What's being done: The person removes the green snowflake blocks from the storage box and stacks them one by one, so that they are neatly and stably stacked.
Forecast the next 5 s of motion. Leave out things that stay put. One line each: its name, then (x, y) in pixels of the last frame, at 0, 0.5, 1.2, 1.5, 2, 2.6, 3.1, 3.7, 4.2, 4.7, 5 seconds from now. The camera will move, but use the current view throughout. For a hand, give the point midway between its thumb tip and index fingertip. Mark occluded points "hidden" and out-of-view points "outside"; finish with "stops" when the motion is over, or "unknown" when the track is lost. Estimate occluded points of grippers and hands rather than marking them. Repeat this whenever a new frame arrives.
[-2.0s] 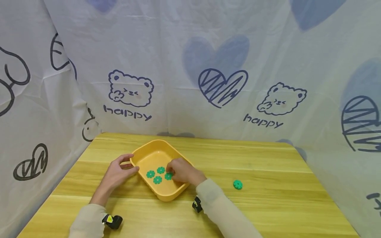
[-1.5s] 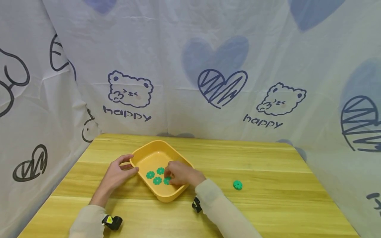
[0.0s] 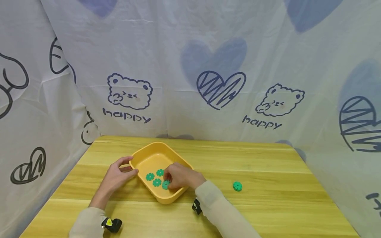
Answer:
green snowflake block: (166, 185) (167, 181) (184, 174) (192, 175) (205, 175) (224, 177) (234, 180) (237, 183) stops
right hand: (167, 181) (167, 178) (185, 172) (192, 172) (204, 173) (222, 174) (231, 178) (234, 180) stops

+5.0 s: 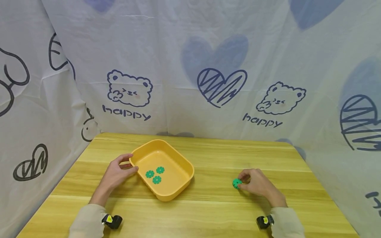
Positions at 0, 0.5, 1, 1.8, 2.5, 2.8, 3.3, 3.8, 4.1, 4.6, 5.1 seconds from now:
right hand: (234, 180) (234, 180) (234, 180) (231, 175) (197, 166) (186, 166) (174, 166) (164, 168) (162, 169) (162, 170) (165, 172)

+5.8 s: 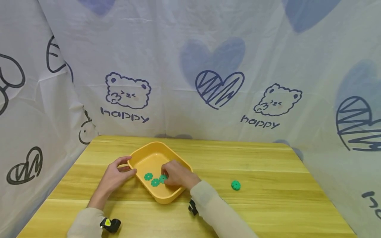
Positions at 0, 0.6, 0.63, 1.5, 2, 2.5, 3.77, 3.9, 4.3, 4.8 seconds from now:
green snowflake block: (163, 178) (162, 179) (162, 179) (162, 178) (172, 173) (198, 168) (235, 179) (236, 180) (236, 183) (236, 183)
right hand: (164, 175) (163, 176) (163, 176) (163, 175) (173, 170) (197, 166) (231, 177) (232, 178) stops

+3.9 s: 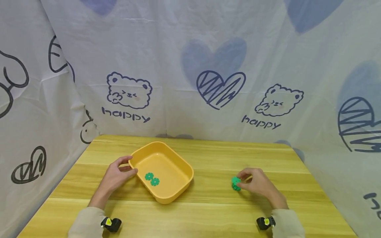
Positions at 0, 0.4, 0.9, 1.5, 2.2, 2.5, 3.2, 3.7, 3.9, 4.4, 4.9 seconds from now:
right hand: (233, 179) (234, 181) (233, 181) (233, 181) (232, 182) (233, 180) (199, 166) (174, 172) (169, 175) (159, 178) (156, 180)

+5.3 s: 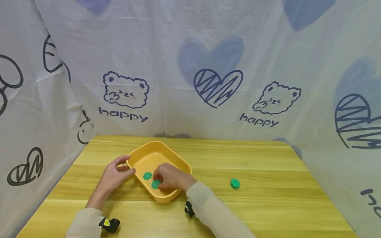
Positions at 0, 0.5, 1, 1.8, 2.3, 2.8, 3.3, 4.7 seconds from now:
green snowflake block: (156, 184) (158, 187) (160, 183) (181, 174) (209, 172) (226, 174) (233, 177) (236, 181)
right hand: (157, 180) (160, 182) (162, 180) (181, 171) (207, 171) (224, 172) (230, 175) (233, 178)

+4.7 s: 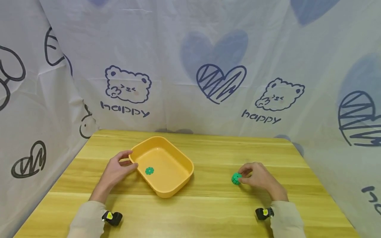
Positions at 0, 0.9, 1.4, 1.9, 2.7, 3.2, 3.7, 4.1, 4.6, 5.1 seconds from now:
green snowflake block: (149, 171) (149, 171) (149, 171) (149, 171) (149, 171) (149, 171) (149, 172) (151, 177) (152, 178) (154, 180)

